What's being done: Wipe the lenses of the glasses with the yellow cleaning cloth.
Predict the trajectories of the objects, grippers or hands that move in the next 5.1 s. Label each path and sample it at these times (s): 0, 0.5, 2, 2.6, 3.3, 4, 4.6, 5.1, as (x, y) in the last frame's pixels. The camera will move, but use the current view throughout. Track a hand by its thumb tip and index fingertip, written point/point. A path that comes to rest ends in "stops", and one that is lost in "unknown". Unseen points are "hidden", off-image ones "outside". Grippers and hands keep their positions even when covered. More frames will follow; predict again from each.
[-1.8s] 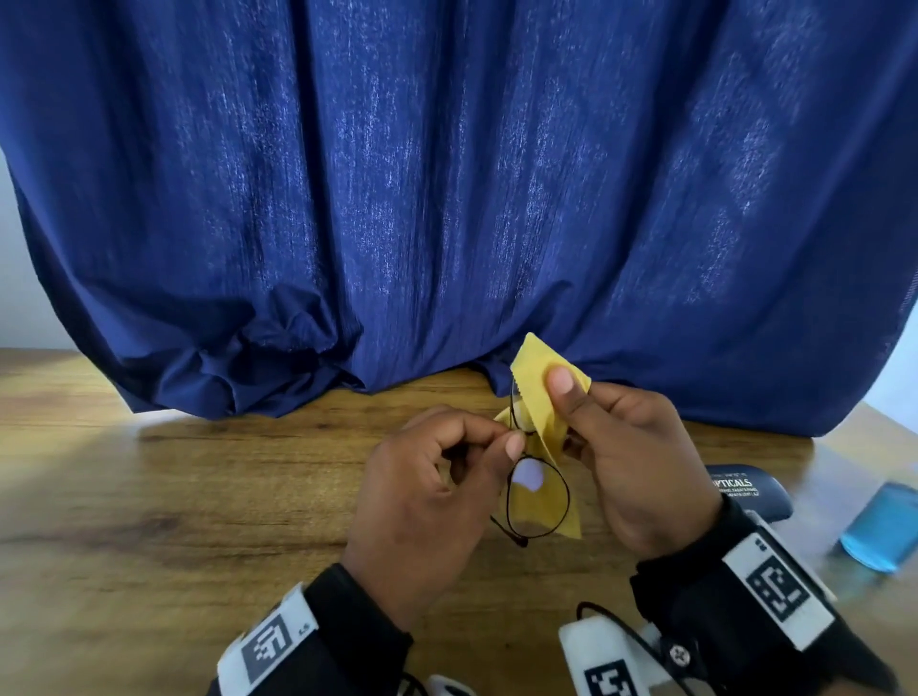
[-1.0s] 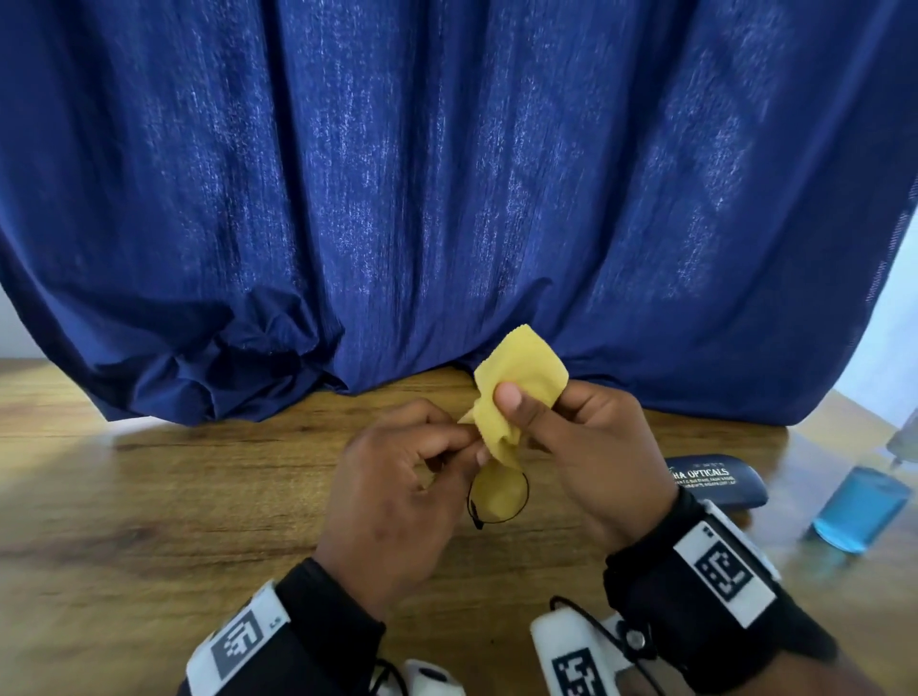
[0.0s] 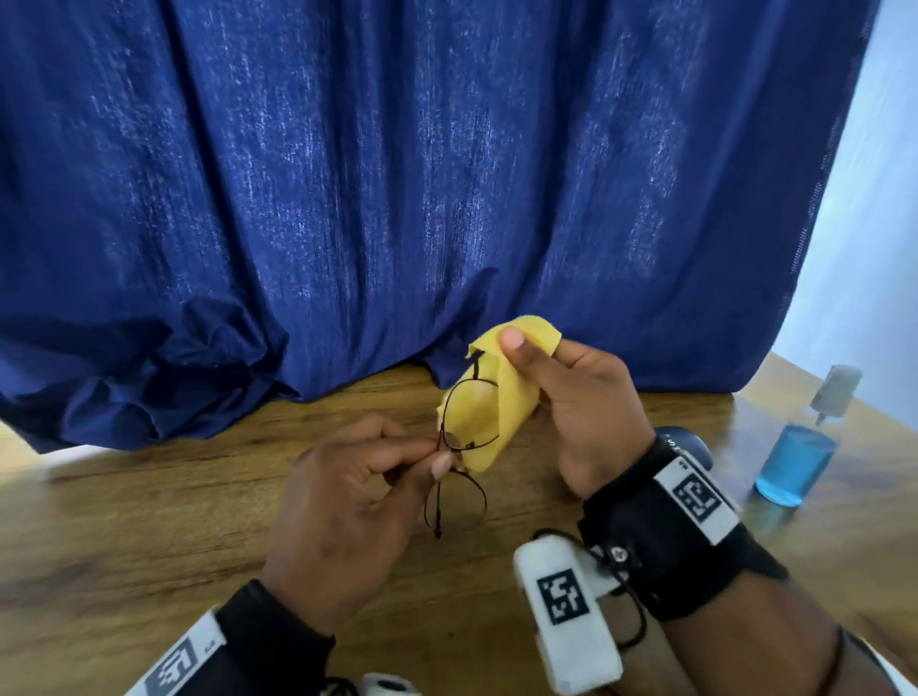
thin black-framed glasses: (460, 456) (446, 472) (399, 452) (417, 458) (420, 450) (422, 463) (418, 475) (423, 468)
yellow cleaning cloth: (499, 390) (453, 404) (431, 392) (449, 411) (444, 412) (454, 420) stops
left hand: (449, 464)/(461, 456) (432, 458)/(445, 465) (394, 428)/(402, 432) (425, 440)/(434, 437) (415, 437)/(426, 440) (420, 440)/(432, 443) (426, 442)/(439, 445) (431, 442)/(443, 441)
right hand: (505, 338)/(487, 354) (426, 419)/(433, 411) (412, 431)/(413, 391) (447, 377)/(448, 401) (452, 376)/(443, 396) (424, 390)/(448, 417) (447, 367)/(446, 421) (462, 359)/(463, 424)

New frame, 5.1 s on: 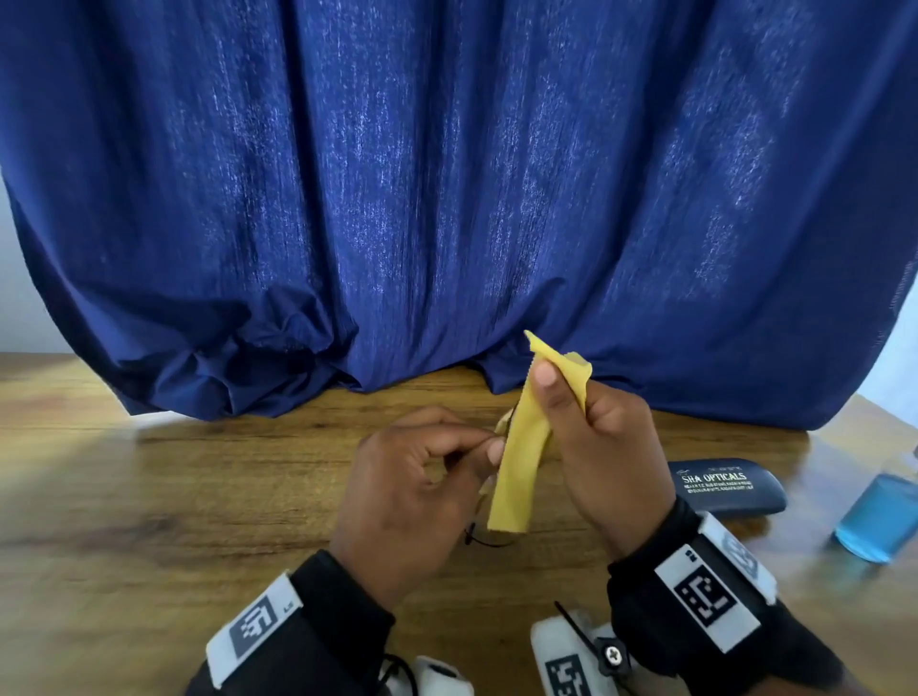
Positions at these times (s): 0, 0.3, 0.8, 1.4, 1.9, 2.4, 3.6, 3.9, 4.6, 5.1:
thin black-framed glasses: (495, 471) (474, 425) (497, 437) (488, 469) (499, 431) (491, 430) (466, 403) (447, 386) (433, 394) (423, 405)
yellow cleaning cloth: (529, 428) (545, 405) (525, 373) (505, 394) (568, 409) (515, 380) (494, 411) (470, 437) (520, 409) (443, 411)
left hand: (505, 446)/(516, 446) (453, 410)/(468, 414) (482, 423)/(489, 441) (479, 430)/(490, 428) (480, 414)/(493, 428) (472, 414)/(479, 424) (443, 389)/(456, 395) (417, 372)/(429, 380) (403, 370)/(423, 407) (400, 376)/(421, 412)
right hand: (542, 366)/(533, 431) (564, 365)/(555, 389) (520, 384)/(502, 383) (528, 401)/(489, 373) (556, 389)/(544, 378) (582, 346)/(506, 365) (518, 389)/(471, 422) (521, 385)/(467, 408) (566, 356)/(521, 359) (465, 485)/(447, 493)

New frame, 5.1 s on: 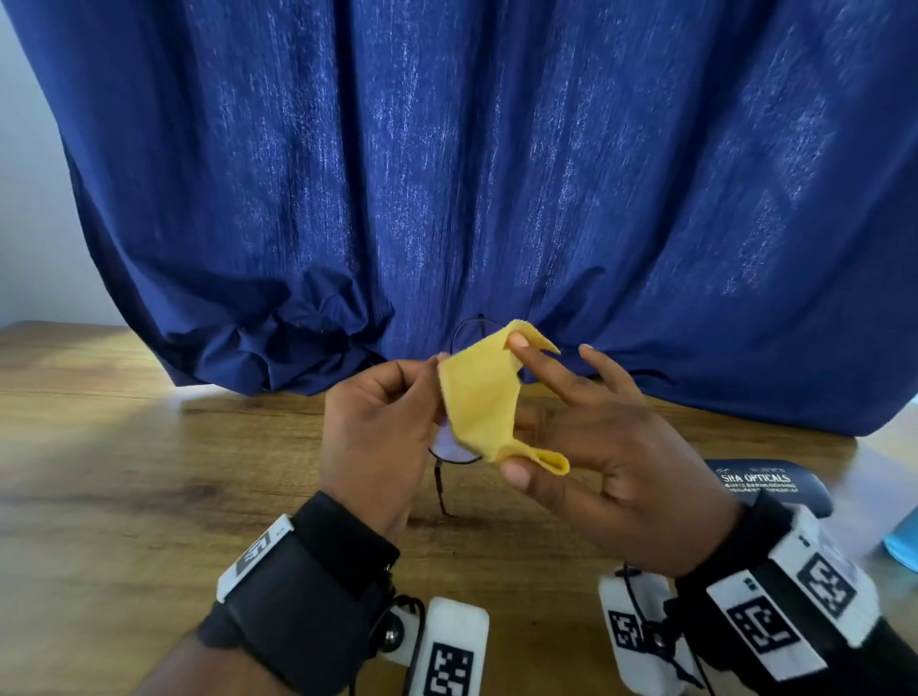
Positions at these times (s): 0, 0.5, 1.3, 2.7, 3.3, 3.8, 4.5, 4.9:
thin black-framed glasses: (465, 387) (472, 371) (497, 380) (508, 382) (488, 375) (489, 372) (463, 381) (465, 371)
yellow cleaning cloth: (488, 393) (469, 435) (567, 427) (553, 458) (586, 437) (592, 429) (537, 485) (530, 493)
left hand: (443, 358)/(463, 394) (446, 360)/(458, 393) (475, 377)/(478, 389) (492, 394)/(497, 399) (461, 377)/(472, 385) (463, 375)/(473, 386) (441, 363)/(460, 376) (451, 364)/(467, 379)
right hand: (509, 467)/(489, 475) (496, 482)/(464, 465) (581, 348)/(573, 410) (511, 439)/(539, 448) (593, 362)/(583, 394) (588, 360)/(586, 367) (524, 438)/(512, 425) (498, 468)/(510, 435)

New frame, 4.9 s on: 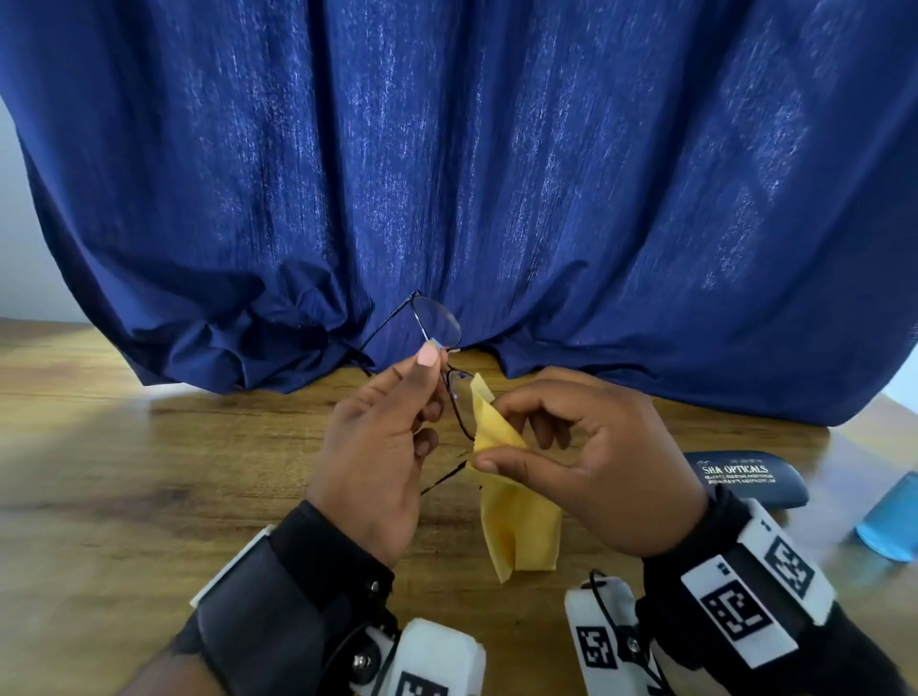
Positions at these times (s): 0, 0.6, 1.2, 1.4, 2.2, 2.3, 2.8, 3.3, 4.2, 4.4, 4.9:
thin black-framed glasses: (446, 366) (444, 361) (448, 341) (446, 344) (464, 347) (467, 349) (471, 365) (448, 356) (455, 361) (458, 357) (464, 364)
yellow cleaning cloth: (514, 491) (521, 496) (518, 459) (515, 466) (494, 457) (501, 457) (503, 470) (511, 444) (504, 433) (503, 436) (511, 444)
left hand: (431, 359)/(448, 374) (419, 361)/(444, 373) (413, 343)/(441, 361) (419, 350)/(442, 361) (442, 347)/(468, 372) (454, 356)/(472, 377) (472, 379)/(471, 384) (436, 361)/(440, 371) (457, 372)/(461, 385) stops
right hand: (480, 465)/(493, 431) (500, 435)/(503, 432) (545, 378)/(535, 411) (545, 373)/(520, 401) (520, 415)/(514, 427) (528, 408)/(514, 424) (498, 424)/(525, 431) (542, 396)/(527, 407) (502, 402)/(521, 418) (515, 390)/(527, 448) (511, 420)/(501, 424)

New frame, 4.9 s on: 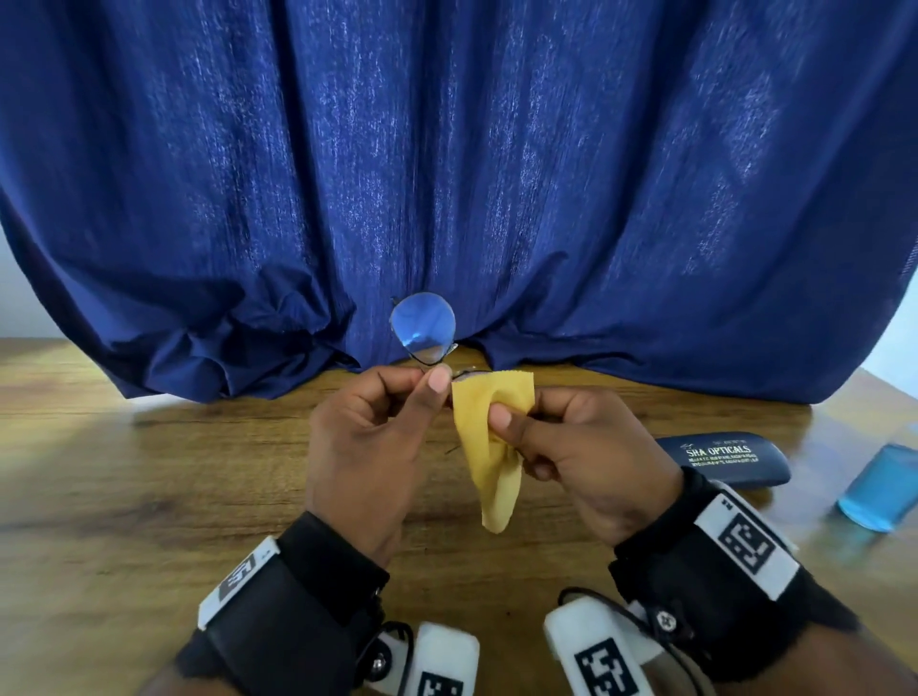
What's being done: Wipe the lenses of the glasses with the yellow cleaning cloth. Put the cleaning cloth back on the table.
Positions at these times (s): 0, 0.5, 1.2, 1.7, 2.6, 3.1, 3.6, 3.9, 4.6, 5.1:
thin black-framed glasses: (443, 360) (454, 366) (466, 363) (463, 367) (459, 354) (476, 370) (503, 374) (498, 375) (481, 413) (469, 473)
yellow cleaning cloth: (492, 438) (500, 427) (519, 424) (686, 481) (814, 545) stops
left hand: (437, 373)/(444, 383) (447, 374)/(452, 385) (458, 377)/(464, 383) (442, 374)/(449, 370) (438, 367)/(448, 366) (470, 395)/(467, 395) (424, 378)/(426, 330) (403, 360)/(424, 350) (403, 395)/(417, 390) (403, 467)/(403, 474)
right hand: (493, 413)/(484, 418) (516, 412)/(495, 426) (526, 422)/(527, 414) (717, 433)/(706, 419) (576, 428)/(561, 454) (526, 399)/(520, 398) (578, 370)/(579, 352) (569, 374)/(576, 357) (551, 414)/(536, 403) (535, 466)/(532, 474)

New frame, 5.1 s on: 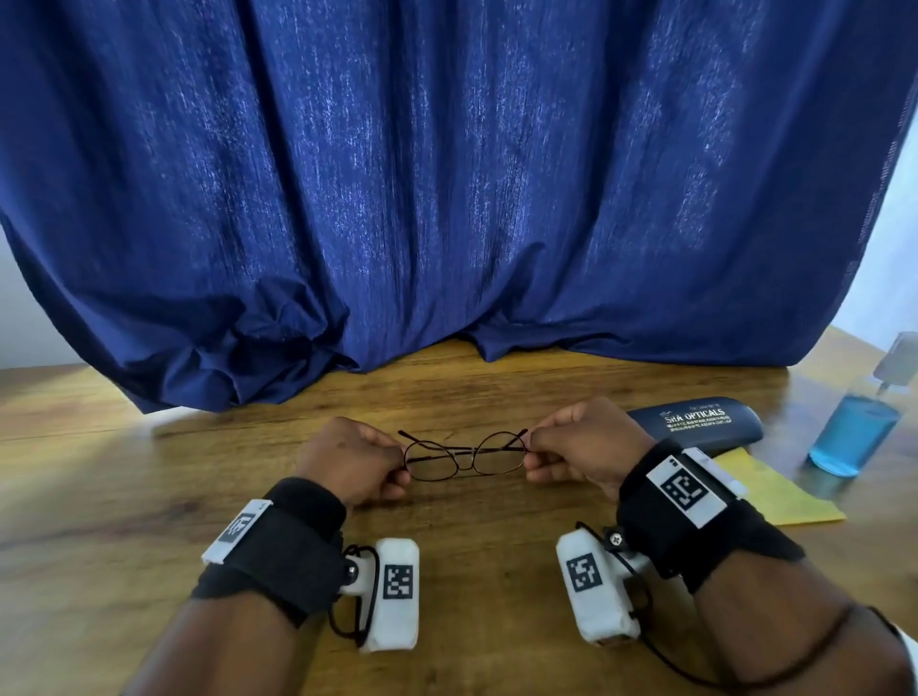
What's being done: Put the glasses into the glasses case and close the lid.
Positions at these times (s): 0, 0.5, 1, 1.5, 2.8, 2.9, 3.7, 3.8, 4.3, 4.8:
thin black-framed glasses: (465, 455) (462, 458) (461, 459) (461, 459) (461, 459) (461, 459) (450, 458) (454, 457) (559, 321) (575, 259)
dark blue glasses case: (697, 426) (697, 426) (671, 437) (592, 359) (469, 344) (409, 314) (399, 324) (405, 324) (419, 319) (486, 335)
left hand: (404, 455)/(405, 461) (394, 430)/(391, 455) (378, 382)/(394, 397) (426, 376)/(413, 355) (437, 393)/(398, 291) (394, 364)/(331, 278) (398, 367)/(328, 290) (401, 370)/(331, 293) (407, 368)/(340, 286) (468, 400)/(410, 294)
right hand: (525, 444)/(523, 451) (532, 437)/(532, 444) (642, 432)/(626, 389) (583, 407)/(557, 330) (577, 305)/(579, 296) (559, 331)/(557, 327) (452, 473)/(458, 464) (458, 469)/(462, 469) (579, 340)/(573, 348) (580, 294)/(578, 287)

